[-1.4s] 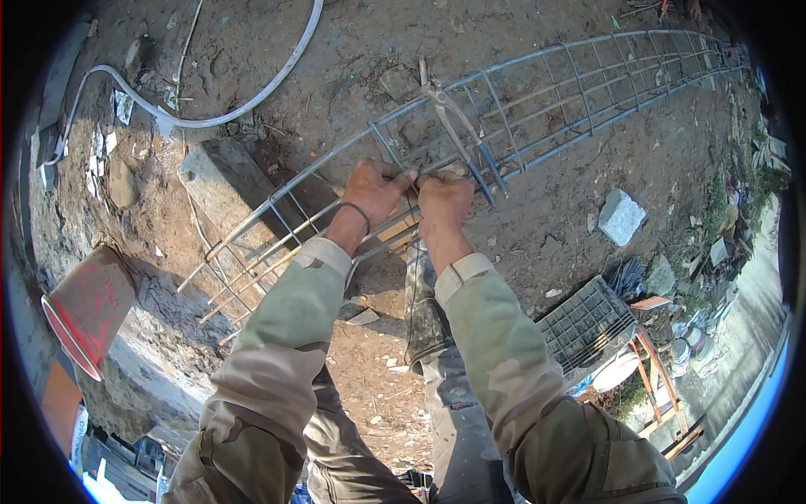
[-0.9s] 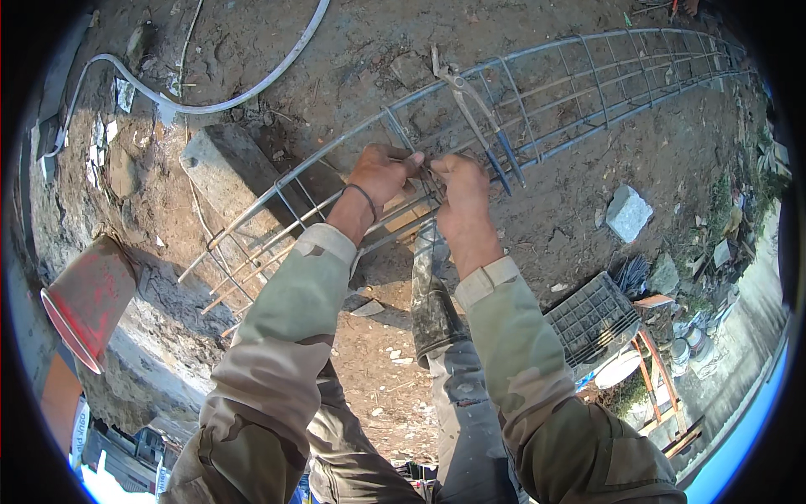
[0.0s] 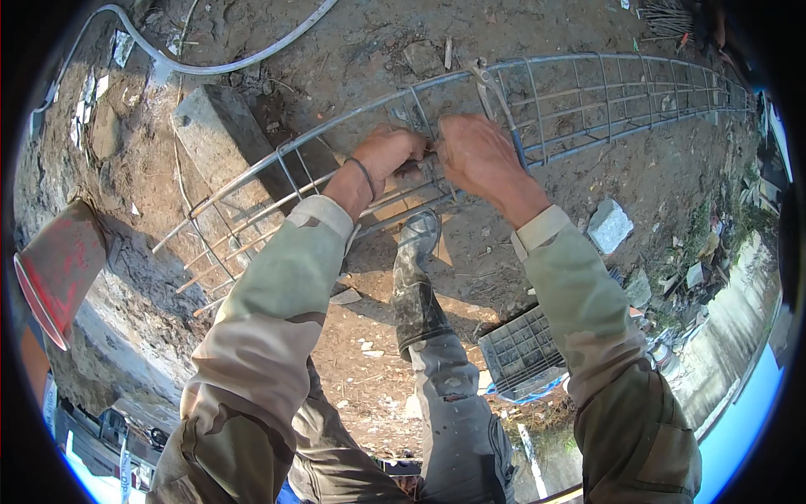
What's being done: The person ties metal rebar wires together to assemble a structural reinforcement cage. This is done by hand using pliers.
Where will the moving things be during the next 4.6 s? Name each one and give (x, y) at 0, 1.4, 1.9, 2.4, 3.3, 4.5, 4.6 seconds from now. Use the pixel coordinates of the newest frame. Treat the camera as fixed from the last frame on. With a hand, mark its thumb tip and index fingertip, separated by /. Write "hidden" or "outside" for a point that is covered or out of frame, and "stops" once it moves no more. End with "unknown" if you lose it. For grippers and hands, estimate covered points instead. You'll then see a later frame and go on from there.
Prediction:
metal pincer pliers with blue handles: (499, 111) (499, 111) (499, 111) (594, 168) (445, 229) (450, 212) (450, 216)
thin steel tie wire: (429, 149) (450, 159) (448, 159) (437, 165) (459, 162) stops
left hand: (432, 147)/(435, 145) (451, 137)/(440, 157) (452, 138)/(440, 154) (453, 137)/(444, 152) (462, 138)/(454, 147) stops
right hand: (449, 152)/(454, 145) (460, 153)/(456, 155) (525, 193)/(546, 167) (597, 183)/(592, 191) (491, 240)/(497, 244) (494, 224)/(512, 246) (492, 228)/(510, 251)

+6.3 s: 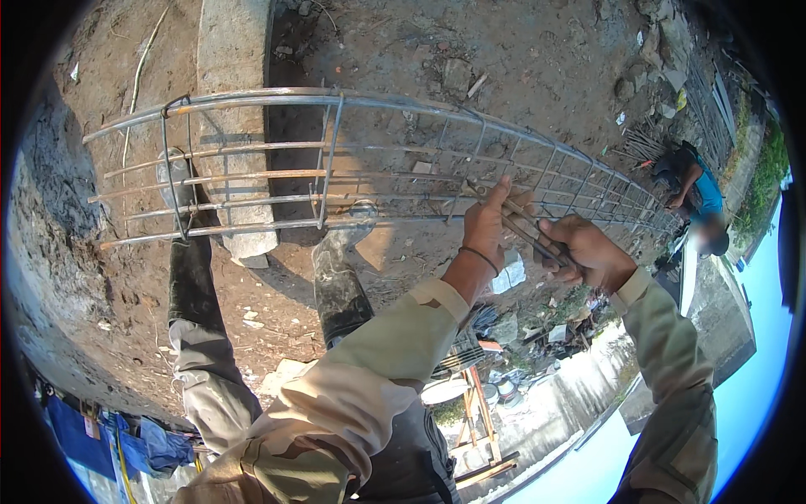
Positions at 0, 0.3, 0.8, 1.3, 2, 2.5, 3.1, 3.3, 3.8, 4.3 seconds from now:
metal pincer pliers with blue handles: (529, 232) (527, 219) (518, 233) (526, 234) (518, 243) (524, 237) (350, 293) (347, 297) (341, 278) (343, 297)
left hand: (500, 179)/(511, 196) (492, 169)/(510, 183) (487, 177)/(502, 195) (498, 177)/(508, 190) (498, 180)/(508, 193) (520, 198)/(517, 205) (329, 294)/(338, 267) (328, 306)/(352, 282) (319, 271)/(332, 252) (309, 261)/(313, 255)
right hand: (533, 236)/(543, 252) (546, 238)/(556, 210) (528, 236)/(536, 266) (542, 227)/(539, 264) (524, 233)/(529, 240) (537, 253)/(535, 270) (312, 327)/(304, 318) (306, 307)/(297, 318) (332, 284)/(314, 276) (351, 297)/(343, 292)

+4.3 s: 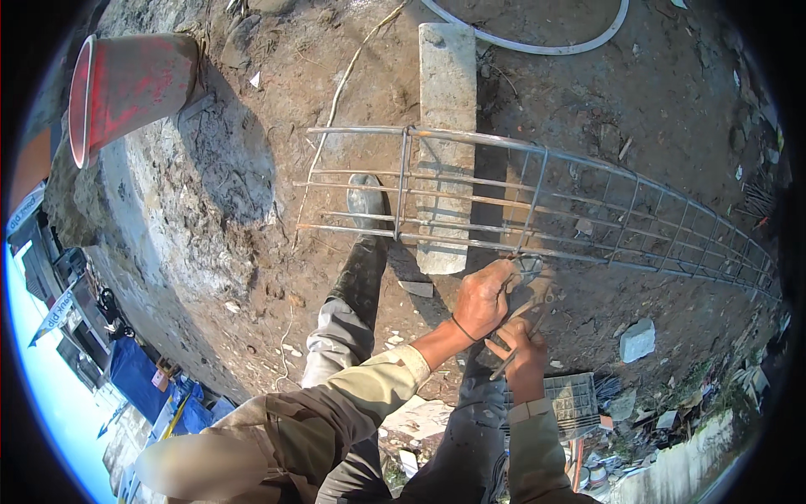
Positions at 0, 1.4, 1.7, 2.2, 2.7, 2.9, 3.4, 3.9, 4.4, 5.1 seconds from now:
metal pincer pliers with blue handles: (514, 325) (612, 287) (646, 252) stops
thin steel tie wire: hidden (527, 276) (506, 267) (503, 258) (493, 249) (476, 250) (479, 246) (521, 242) (518, 218) (533, 228)
left hand: (507, 279)/(513, 273) (518, 259)/(529, 270) (499, 234)/(513, 243) (510, 245)/(517, 235) (474, 229)/(470, 205) (456, 228)/(449, 206) (488, 222)/(499, 219) (527, 215)/(528, 216) stops
right hand: (520, 327)/(513, 322) (596, 284)/(599, 287) (633, 263)/(655, 261) (496, 271)/(485, 285) (503, 268)/(491, 274) (503, 251)/(494, 256) (503, 233)/(499, 234) (525, 244)/(515, 248) (523, 204)/(534, 194) (543, 227)/(551, 225)

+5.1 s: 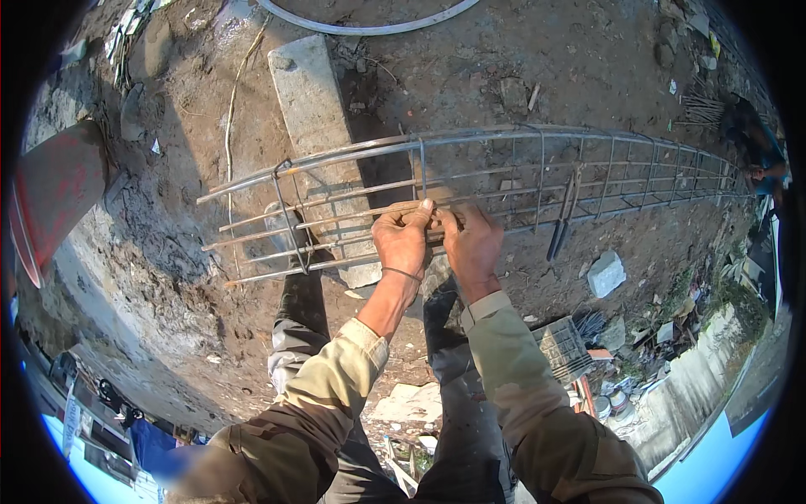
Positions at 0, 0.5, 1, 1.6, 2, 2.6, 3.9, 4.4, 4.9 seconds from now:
thin steel tie wire: (435, 218) (423, 213) (423, 215) (429, 231) (431, 237) (418, 243) (412, 220) (421, 231) (429, 242)
left hand: (428, 203)/(428, 205) (422, 202)/(424, 202) (421, 206)/(425, 198) (420, 212)/(423, 206) (424, 222)/(430, 207) (414, 224)/(427, 209) (405, 207)/(415, 210) (411, 218)/(413, 217) (435, 247)/(437, 225)
right hand: (444, 215)/(453, 210) (436, 209)/(433, 187) (422, 197)/(420, 184) (432, 191)/(433, 182) (440, 195)/(442, 189) (435, 229)/(434, 221) (418, 214)/(428, 219) (545, 221)/(578, 212) (555, 243)/(558, 252)

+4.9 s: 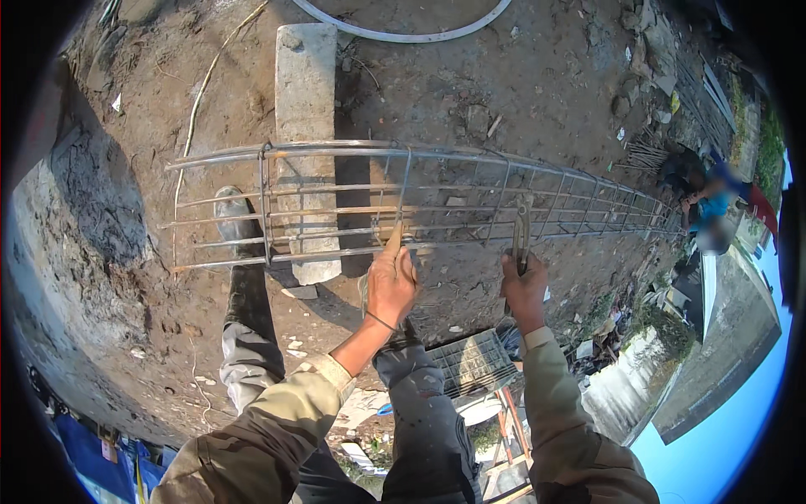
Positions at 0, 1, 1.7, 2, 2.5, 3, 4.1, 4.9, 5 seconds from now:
metal pincer pliers with blue handles: (521, 242) (422, 256) (428, 259) (430, 255) (425, 255) (419, 257) (430, 248) stops
thin steel tie wire: (395, 246) (396, 239) (415, 241) (413, 248) (411, 241) (410, 240) hidden hidden hidden
left hand: (402, 251)/(404, 230) (412, 252)/(414, 254) (441, 265)/(442, 258) (439, 265)/(453, 264) (436, 259)/(454, 268) (436, 247)/(447, 260) (448, 221)/(459, 231) (440, 214)/(452, 232) (438, 215)/(452, 232)
right hand: (506, 258)/(507, 266) (439, 279)/(438, 263) (442, 273)/(441, 272) (444, 267)/(453, 279) (444, 260)/(463, 281) (441, 260)/(458, 290) (461, 283)/(474, 271) (471, 289)/(484, 274) (475, 288)/(487, 285)

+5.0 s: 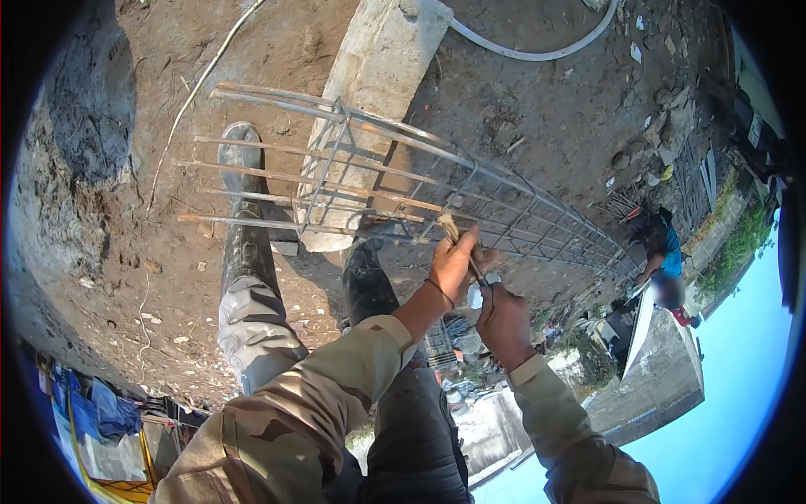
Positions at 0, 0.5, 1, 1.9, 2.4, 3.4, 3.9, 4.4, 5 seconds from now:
metal pincer pliers with blue handles: (470, 262) (475, 263) (468, 273) (449, 261) (436, 270) (445, 269) (481, 300) (506, 276) (473, 231)
left hand: (467, 222)/(474, 240) (465, 213)/(473, 230) (461, 224)/(472, 239) (460, 249)/(462, 253) (437, 235)/(451, 231) (437, 240)/(452, 230) (430, 231)/(439, 234) (422, 230)/(436, 236) (429, 235)/(438, 238)
right hand: (479, 294)/(488, 292) (485, 308)/(502, 283) (471, 305)/(482, 303) (432, 302)/(427, 305) (434, 283)/(419, 304) (450, 302)/(439, 300) (475, 335)/(462, 333) (493, 302)/(484, 307) (455, 252)/(467, 251)

